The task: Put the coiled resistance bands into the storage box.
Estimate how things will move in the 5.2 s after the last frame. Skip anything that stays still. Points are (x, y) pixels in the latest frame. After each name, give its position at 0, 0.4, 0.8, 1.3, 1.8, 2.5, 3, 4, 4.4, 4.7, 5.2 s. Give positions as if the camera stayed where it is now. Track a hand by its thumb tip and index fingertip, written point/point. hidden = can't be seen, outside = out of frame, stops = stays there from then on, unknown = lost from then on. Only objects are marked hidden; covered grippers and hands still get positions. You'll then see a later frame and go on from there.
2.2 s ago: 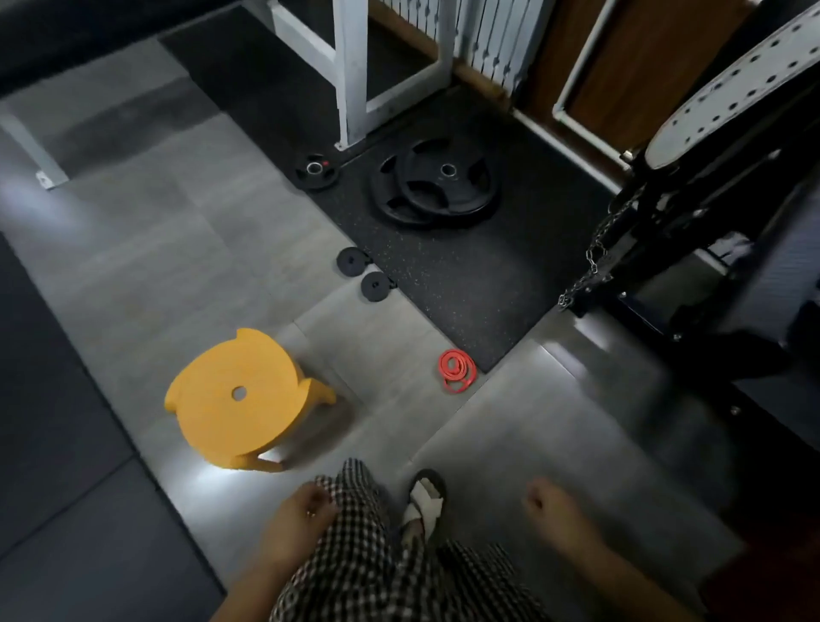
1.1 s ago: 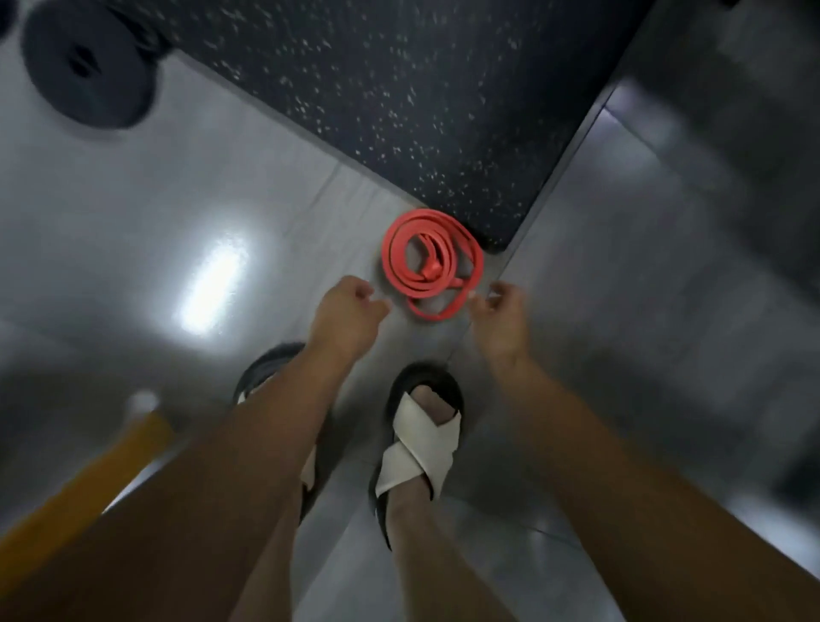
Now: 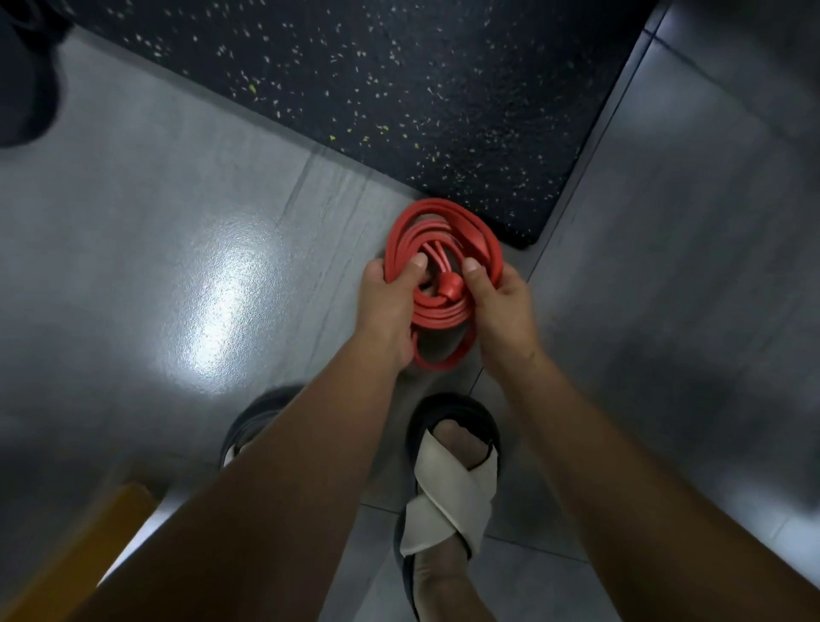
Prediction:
red coiled resistance band: (442, 269) (386, 304) hidden hidden hidden hidden hidden hidden hidden outside outside
left hand: (420, 256)/(415, 251) (375, 304)/(352, 273) unknown
right hand: (462, 260)/(453, 260) (445, 273)/(394, 272) unknown

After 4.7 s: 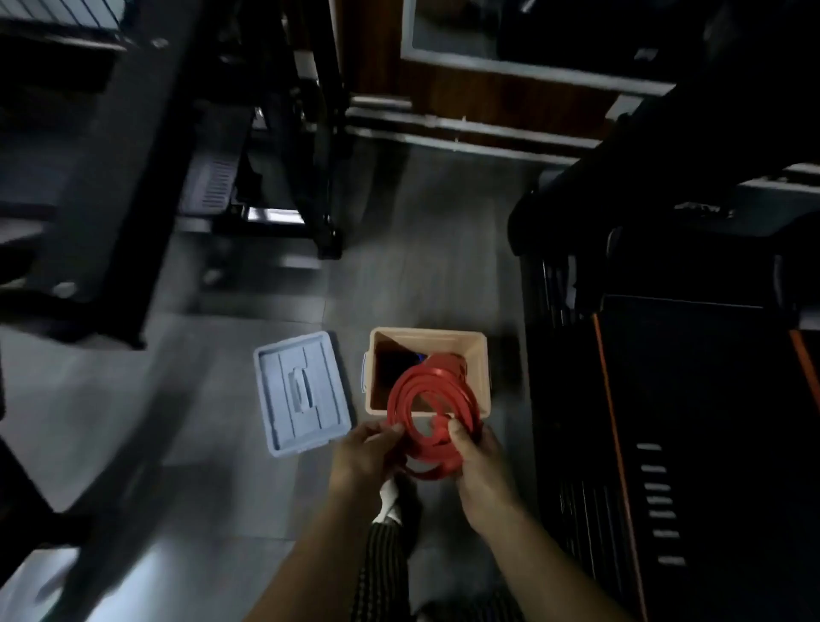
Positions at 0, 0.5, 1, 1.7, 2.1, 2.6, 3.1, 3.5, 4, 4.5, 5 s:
red coiled resistance band: (432, 415) (451, 371) (440, 368) (443, 362) (448, 369) (448, 369) (448, 369) hidden hidden hidden hidden
left hand: (401, 430)/(402, 433) (436, 379)/(437, 376) (447, 385)/(448, 380) (448, 370)/(425, 363) (434, 388)/(417, 369) (340, 484)/(324, 467) outside outside unknown
right hand: (440, 420)/(440, 412) (457, 369)/(458, 367) (445, 361)/(450, 355) (451, 363)/(458, 349) (453, 372)/(454, 363) (448, 464)/(444, 445) outside outside outside outside outside

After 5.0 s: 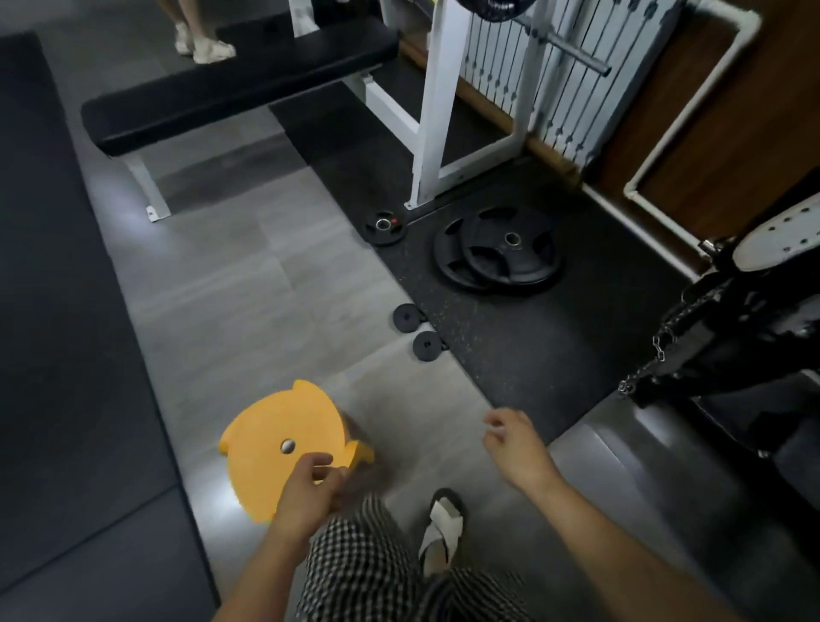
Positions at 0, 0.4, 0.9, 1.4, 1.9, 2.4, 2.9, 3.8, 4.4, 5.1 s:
black coiled resistance band: (407, 317) (407, 317) (407, 317) (407, 317) (409, 317) (409, 318) (405, 323) (433, 264) (531, 306) outside
black coiled resistance band: (428, 345) (428, 345) (428, 345) (428, 345) (428, 343) (428, 345) (426, 347) (481, 311) (555, 428) outside
left hand: (342, 469)/(335, 464) (377, 312)/(371, 309) (420, 290)/(411, 285) (406, 318)/(410, 302) (405, 335)/(422, 312) (405, 335)/(425, 318) (404, 340)/(423, 320) (430, 286)/(452, 272) (505, 336)/(572, 333) outside
right hand: (487, 434)/(484, 421) (488, 335)/(487, 334) (475, 323)/(477, 325) (436, 334)/(442, 332) (417, 345)/(439, 332) (412, 350)/(436, 330) (411, 351)/(432, 330) (461, 300)/(506, 301) (532, 388)/(607, 446) unknown

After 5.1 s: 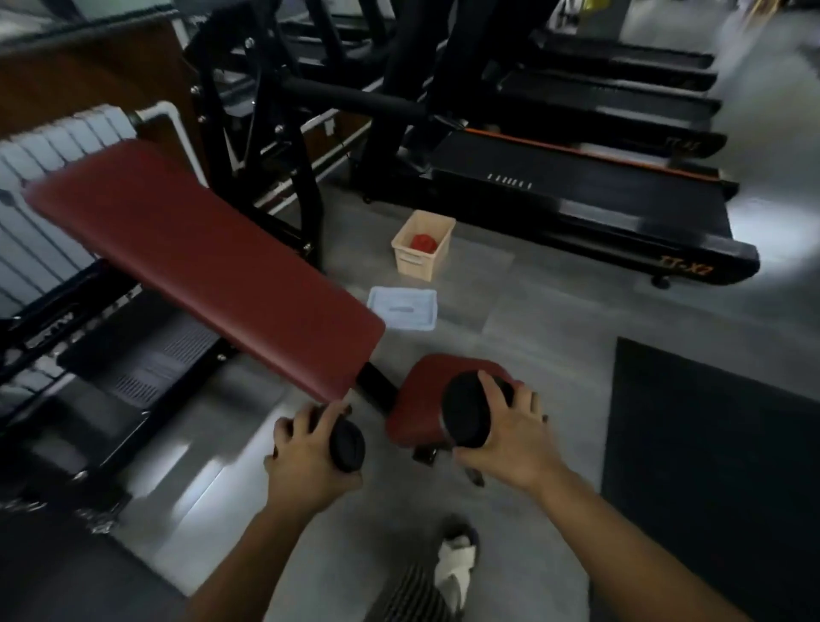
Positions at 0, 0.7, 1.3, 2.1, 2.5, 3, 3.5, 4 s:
black coiled resistance band: (332, 440) (539, 223) (507, 189) (464, 159) (436, 200) (412, 258) hidden hidden
black coiled resistance band: (475, 409) (647, 186) (556, 140) (473, 129) (448, 168) (425, 228) (417, 241) (410, 254)
left hand: (361, 474)/(342, 398) (561, 227)/(534, 197) (527, 182)/(495, 176) (474, 155)/(449, 153) (446, 198)/(423, 196) (418, 255)/(405, 252) (414, 245)/(403, 243) (411, 249)/(399, 240)
right hand: (450, 446)/(480, 364) (628, 215)/(638, 174) (553, 159)/(542, 135) (479, 142)/(460, 132) (455, 178)/(437, 170) (433, 236)/(415, 228) (425, 249)/(408, 241) (415, 263)/(400, 254)

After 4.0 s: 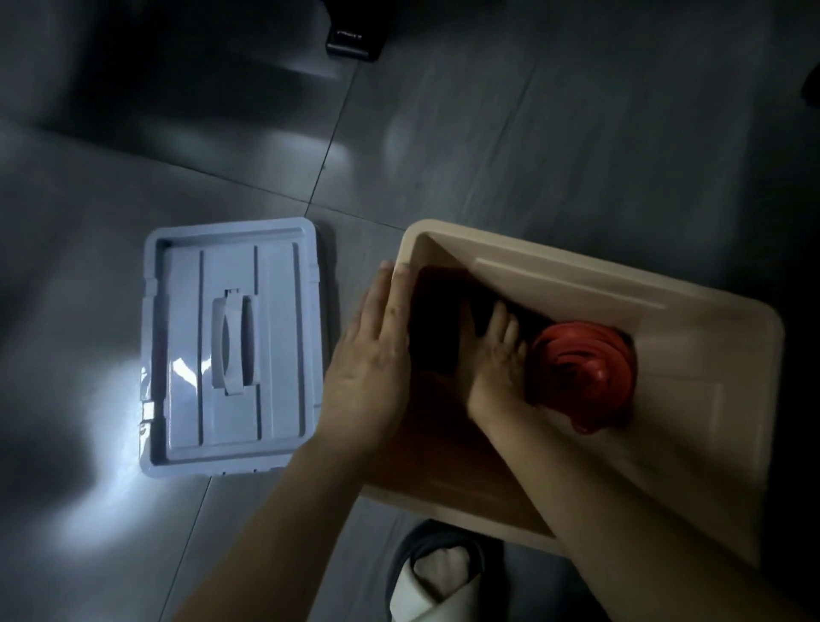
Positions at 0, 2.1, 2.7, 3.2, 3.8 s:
blue-gray storage box lid: (232, 344) (551, 329) (534, 325) (552, 291) (563, 254)
left hand: (417, 337)/(402, 262) (372, 301)/(359, 325) (417, 295)/(398, 330) (445, 241)/(424, 259) (466, 204)/(442, 210)
right hand: (429, 361)/(464, 288) outside (775, 370)/(816, 334) (812, 306)/(792, 290) (802, 283)/outside

